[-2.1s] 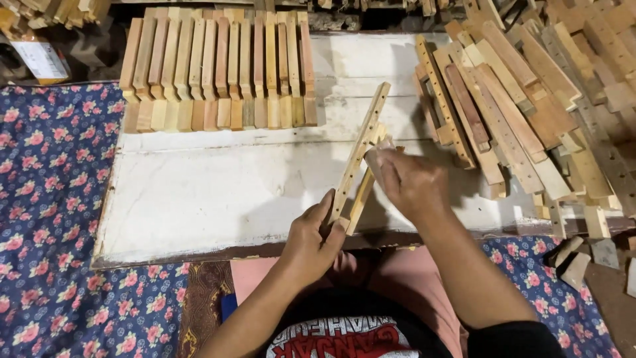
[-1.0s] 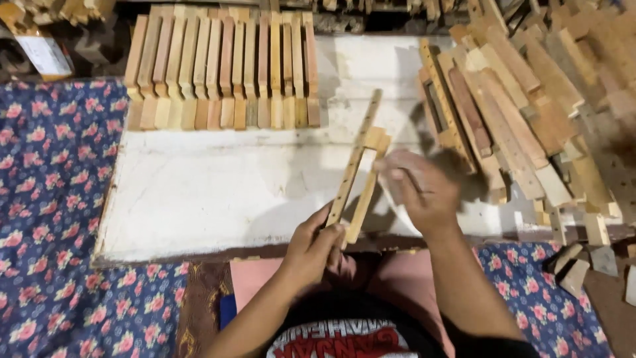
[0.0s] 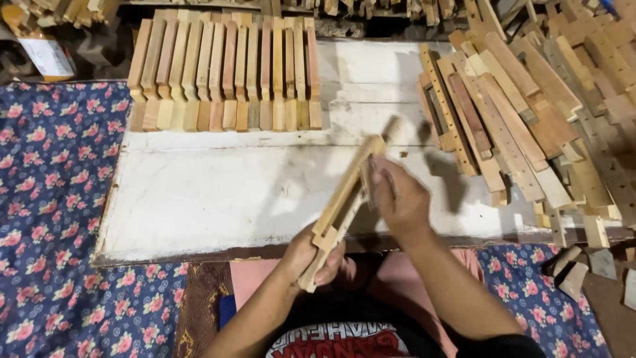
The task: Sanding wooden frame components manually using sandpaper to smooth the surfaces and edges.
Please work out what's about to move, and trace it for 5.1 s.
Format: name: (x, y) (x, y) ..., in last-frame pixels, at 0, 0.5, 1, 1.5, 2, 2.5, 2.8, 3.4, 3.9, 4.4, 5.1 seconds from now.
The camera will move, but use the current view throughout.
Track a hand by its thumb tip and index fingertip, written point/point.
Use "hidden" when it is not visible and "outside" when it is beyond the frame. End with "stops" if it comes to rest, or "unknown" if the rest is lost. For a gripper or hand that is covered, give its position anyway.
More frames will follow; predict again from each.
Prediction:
pale wooden frame piece with holes: (348, 202) (356, 198) (361, 196) (367, 192) (342, 177) (352, 175) (361, 188) (362, 172) (366, 181) (356, 177) (336, 159)
folded piece of sandpaper: (372, 181) (361, 221) (364, 226) (385, 191) (372, 216) (351, 203) (385, 155) (384, 148) (387, 136) (372, 162) (340, 217)
left hand: (326, 216)/(346, 226) (330, 215)/(353, 205) (335, 217)/(351, 200) (342, 224)/(353, 202) (333, 217)/(332, 203) (337, 225)/(327, 199) (352, 240)/(346, 213) (357, 229)/(342, 202) (356, 234)/(342, 207) (336, 215)/(338, 202) (316, 205)/(319, 187)
right hand: (374, 173)/(373, 159) (366, 212)/(366, 219) (373, 225)/(355, 210) (380, 210)/(362, 190) (378, 214)/(374, 200) (353, 207)/(345, 197) (387, 157)/(387, 151) (382, 151)/(384, 140) (395, 129)/(397, 125) (375, 161)/(375, 159) (347, 215)/(339, 207)

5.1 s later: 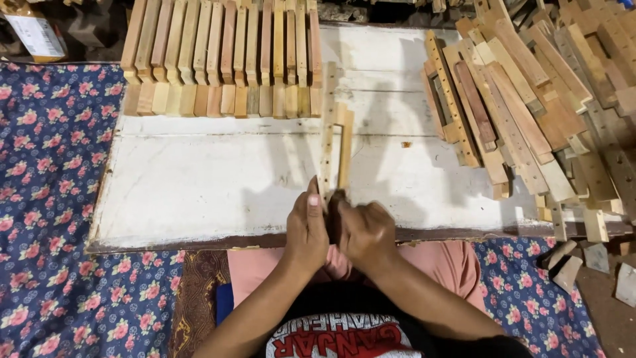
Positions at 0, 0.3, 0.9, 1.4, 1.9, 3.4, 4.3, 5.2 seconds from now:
pale wooden frame piece with holes: (334, 149) (332, 152) (328, 171) (344, 175) (343, 187) (346, 214) (285, 225) (274, 190)
folded piece of sandpaper: (337, 209) (334, 211) (383, 204) (350, 220) (344, 221) (405, 133) (383, 177) (385, 185)
left hand: (313, 196)/(315, 178) (312, 196)/(315, 178) (320, 193)/(331, 192) (327, 200)/(347, 197) (318, 212)/(345, 212) (315, 230)/(348, 222) (341, 203)/(346, 177) (342, 183)/(349, 175)
right hand: (343, 207)/(336, 199) (343, 218)/(332, 211) (392, 207)/(396, 187) (348, 228)/(345, 216) (351, 217)/(342, 211) (407, 132)/(412, 124) (390, 192)/(375, 174) (379, 207)/(378, 186)

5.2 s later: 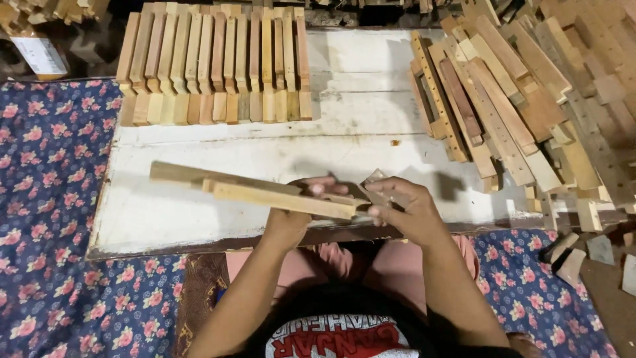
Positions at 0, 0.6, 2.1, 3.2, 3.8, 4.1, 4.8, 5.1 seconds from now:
pale wooden frame piece with holes: (266, 195) (318, 148) (337, 196) (348, 213) (345, 208) (336, 205) (339, 207) (337, 214)
folded piece of sandpaper: (376, 187) (334, 219) (352, 180) (417, 133) (367, 170) (341, 198) (340, 198) (374, 156)
left hand: (331, 186)/(339, 178) (299, 157)/(310, 167) (302, 209)/(330, 226) (323, 227)/(329, 220) (329, 230)/(337, 200) (323, 225)/(327, 200) (319, 230)/(329, 201) (322, 235)/(333, 204)
right hand: (371, 209)/(369, 188) (333, 223)/(329, 211) (354, 185)/(353, 176) (412, 125)/(421, 117) (369, 167)/(371, 165) (341, 197)/(341, 195) (341, 198)/(340, 191) (375, 150)/(376, 148)

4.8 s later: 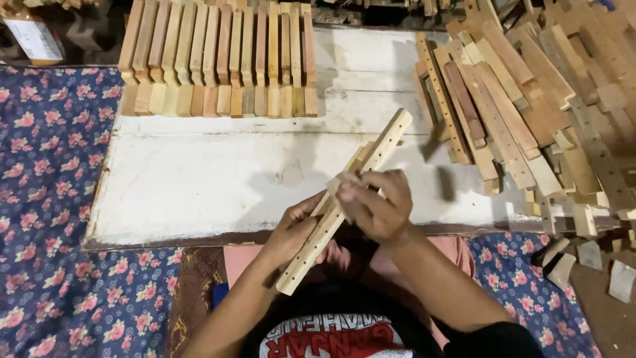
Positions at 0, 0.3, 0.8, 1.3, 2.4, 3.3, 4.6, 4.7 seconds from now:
pale wooden frame piece with holes: (342, 201) (339, 208) (345, 213) (247, 131) (343, 208) (348, 187) (328, 190) (328, 191)
folded piece of sandpaper: (344, 192) (380, 151) (417, 120) (340, 206) (370, 156) (358, 175) (323, 204) (344, 164)
left hand: (321, 224)/(332, 195) (324, 229)/(335, 198) (323, 232)/(339, 199) (289, 182)/(284, 154) (328, 244)/(338, 214) (332, 245)/(334, 210) (311, 238)/(314, 217) (312, 247)/(310, 218)
right hand: (345, 192)/(345, 185) (382, 145)/(382, 143) (415, 120)/(415, 121) (338, 214)/(341, 205) (373, 159)/(371, 158) (358, 184)/(355, 180) (316, 215)/(316, 208) (341, 176)/(343, 171)

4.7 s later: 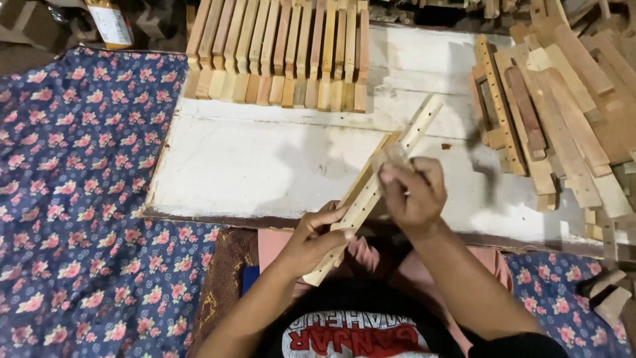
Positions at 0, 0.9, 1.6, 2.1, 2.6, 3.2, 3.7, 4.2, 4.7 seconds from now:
pale wooden frame piece with holes: (371, 187) (405, 97) (383, 39) (386, 28) (386, 52) stops
orange-toned wooden frame piece with holes: (496, 105) (496, 105) (496, 105) (496, 105) (526, 98) (490, 99) (410, 161) (404, 173) (400, 178)
folded piece of sandpaper: (392, 161) (427, 67) (403, 3) (402, 20) (493, 31) (532, 53) (405, 184) (402, 185) (421, 159)
left hand: (349, 240)/(350, 212) (395, 158)/(387, 123) (389, 117)/(384, 86) (388, 124)/(384, 92) (387, 133)/(379, 99) (453, 184)/(433, 140) (396, 177)/(396, 156) (393, 196)/(394, 164) (386, 204)/(391, 168)
right hand: (387, 172)/(389, 167) (418, 75)/(424, 68) (393, 22)/(394, 14) (396, 33)/(397, 25) (488, 51)/(493, 42) (512, 62)/(526, 44) (405, 191)/(412, 182) (400, 196)/(400, 190) (418, 166)/(418, 172)

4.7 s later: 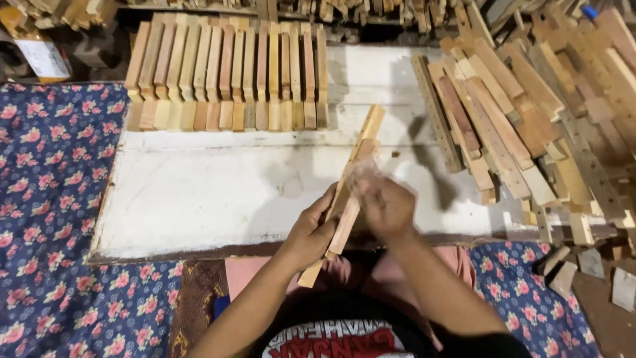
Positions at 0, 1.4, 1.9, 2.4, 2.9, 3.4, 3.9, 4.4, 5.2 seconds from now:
orange-toned wooden frame piece with holes: (347, 195) (354, 183) (357, 220) (346, 224) (350, 211) (348, 214) (344, 221) (346, 233) (340, 242)
folded piece of sandpaper: (362, 175) (377, 158) (391, 157) (372, 174) (345, 223) (347, 225) (367, 206) (408, 150) (389, 169)
left hand: (336, 221)/(339, 186) (338, 230)/(335, 188) (347, 228)/(363, 217) (338, 228)/(349, 241) (324, 204)/(352, 233) (317, 207)/(341, 243) (326, 217)/(349, 217) (334, 244)/(350, 226) (332, 245)/(348, 226)
right hand: (359, 182)/(362, 188) (370, 165)/(370, 163) (383, 166)/(381, 160) (364, 183)/(365, 182) (345, 238)/(347, 244) (353, 229)/(360, 242) (367, 215)/(367, 216) (402, 157)/(409, 142) (385, 174)/(384, 164)

